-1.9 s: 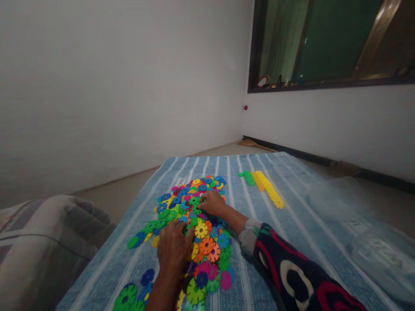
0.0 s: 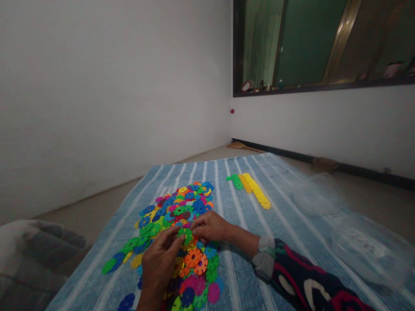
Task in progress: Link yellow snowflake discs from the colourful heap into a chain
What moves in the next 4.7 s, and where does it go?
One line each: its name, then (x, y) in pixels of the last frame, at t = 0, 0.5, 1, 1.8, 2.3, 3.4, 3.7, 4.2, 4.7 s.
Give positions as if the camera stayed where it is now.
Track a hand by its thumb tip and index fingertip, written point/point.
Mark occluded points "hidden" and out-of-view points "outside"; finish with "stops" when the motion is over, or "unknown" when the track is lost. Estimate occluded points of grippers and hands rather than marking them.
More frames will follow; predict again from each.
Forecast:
green snowflake disc: (185, 236) (207, 212) (222, 201) (240, 187) (240, 187) (240, 187) (240, 187) (240, 187) hidden
green snowflake disc: hidden hidden hidden hidden (173, 260) (185, 245) (210, 244) (229, 203) (240, 186)
left hand: (183, 235)/(179, 230) (185, 236)/(183, 234) (180, 237)/(181, 238) (166, 244)/(168, 246) (175, 260)/(173, 257) (180, 236)/(183, 244) (203, 238)/(206, 247) (204, 240)/(206, 242) (201, 242)/(204, 246)
right hand: (193, 234)/(188, 238) (212, 211)/(209, 213) unknown

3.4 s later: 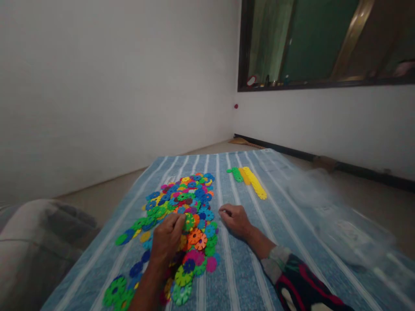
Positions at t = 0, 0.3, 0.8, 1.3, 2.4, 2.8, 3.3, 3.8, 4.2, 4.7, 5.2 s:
green snowflake disc: (188, 222) (209, 223) (228, 192) (240, 178) (241, 181) stops
green snowflake disc: hidden hidden hidden hidden hidden hidden hidden (168, 249) (171, 249) (180, 237) (198, 228)
left hand: (183, 216)/(185, 224) (204, 219)/(206, 228) (204, 221)/(205, 224) (202, 223)/(204, 227) (184, 221)/(183, 226) (169, 239)/(170, 239) (166, 253)/(169, 241) (168, 254)/(162, 252) (169, 256)/(165, 253) (181, 234)/(171, 241) (197, 226)/(189, 234)
right hand: (221, 214)/(218, 216) (205, 229)/(205, 230) (231, 192)/(229, 196) (243, 176)/(242, 179) (227, 222)/(222, 224) (229, 226)/(225, 229) (230, 227)/(227, 230) (230, 227)/(227, 229) (230, 227)/(227, 229) (219, 230)/(214, 232) (201, 229)/(197, 229)

